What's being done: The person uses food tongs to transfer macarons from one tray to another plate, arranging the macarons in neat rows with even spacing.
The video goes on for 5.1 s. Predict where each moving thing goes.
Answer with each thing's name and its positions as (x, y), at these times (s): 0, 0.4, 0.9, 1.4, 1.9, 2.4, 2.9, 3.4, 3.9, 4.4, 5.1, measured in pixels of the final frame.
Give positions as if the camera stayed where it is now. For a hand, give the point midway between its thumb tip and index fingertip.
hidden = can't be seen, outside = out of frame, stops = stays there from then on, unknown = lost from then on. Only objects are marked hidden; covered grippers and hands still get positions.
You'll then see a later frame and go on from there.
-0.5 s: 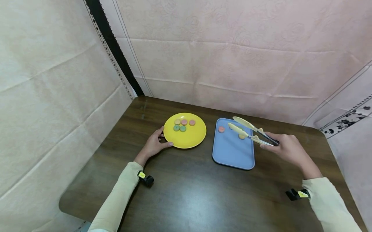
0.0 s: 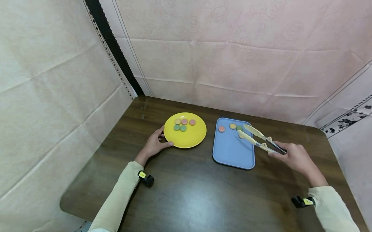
cream food tongs: (263, 142) (262, 145) (262, 146) (262, 146) (261, 144) (252, 132) (232, 125) (218, 127) (211, 132) (210, 133) (233, 128)
yellow macaron: (242, 136) (242, 136) (242, 136) (241, 135) (240, 131) (230, 120) (212, 116) (198, 119) (193, 125) (191, 129) (191, 129)
right hand: (269, 147) (268, 151) (268, 152) (268, 153) (266, 150) (256, 139) (239, 132) (225, 133) (217, 136) (216, 137) (239, 135)

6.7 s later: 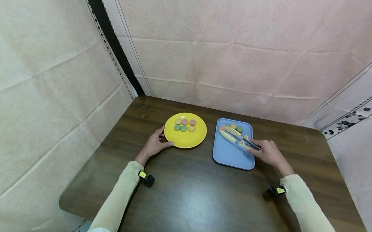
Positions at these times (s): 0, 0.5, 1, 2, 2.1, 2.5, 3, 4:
cream food tongs: (241, 139) (243, 136) (243, 131) (215, 128) (212, 129) (202, 132) (195, 138) (202, 135)
pink macaron: (222, 129) (224, 126) (222, 119) (192, 118) (189, 119) (181, 125) (176, 132) (176, 135)
right hand: (246, 146) (250, 144) (249, 138) (221, 133) (218, 133) (207, 137) (201, 142) (208, 140)

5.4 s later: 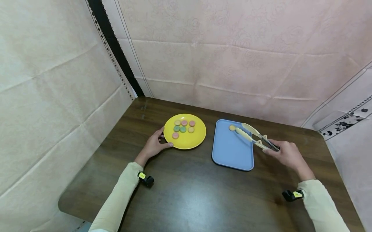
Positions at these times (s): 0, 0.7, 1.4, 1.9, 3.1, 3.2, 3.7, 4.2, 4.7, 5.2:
cream food tongs: (259, 138) (258, 140) (258, 138) (247, 131) (208, 136) (206, 138) (203, 140) (208, 138) (242, 131) (249, 135)
green macaron: (238, 130) (239, 129) (238, 126) (226, 119) (188, 129) (186, 131) (184, 134) stops
right hand: (264, 145) (263, 147) (263, 145) (253, 138) (214, 141) (212, 142) (209, 145) (215, 143) (247, 138) (254, 142)

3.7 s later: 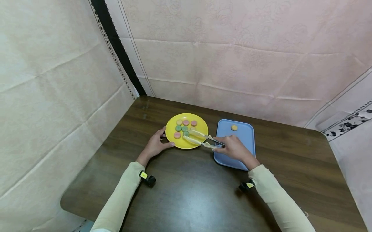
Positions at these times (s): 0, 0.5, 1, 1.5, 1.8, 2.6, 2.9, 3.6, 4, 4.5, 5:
cream food tongs: (205, 140) (210, 138) (244, 131) (252, 135) (253, 137) (253, 136) (250, 131) (228, 136) (217, 140) (213, 142) (213, 142)
yellow macaron: (234, 128) (234, 128) (234, 128) (234, 128) (234, 128) (235, 126) (230, 120) (207, 126) (197, 131) (193, 133) (193, 135)
right hand: (211, 145) (217, 143) (250, 138) (256, 142) (257, 144) (257, 143) (255, 139) (234, 142) (223, 145) (218, 147) (218, 147)

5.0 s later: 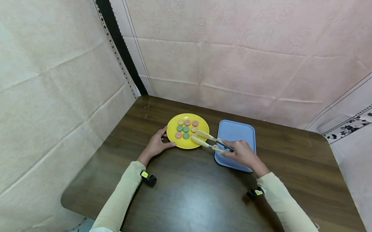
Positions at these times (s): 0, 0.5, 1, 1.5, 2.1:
cream food tongs: (214, 142) (237, 137) (280, 145) (284, 150) (284, 157)
right hand: (219, 147) (242, 144) (284, 152) (284, 159) (282, 168)

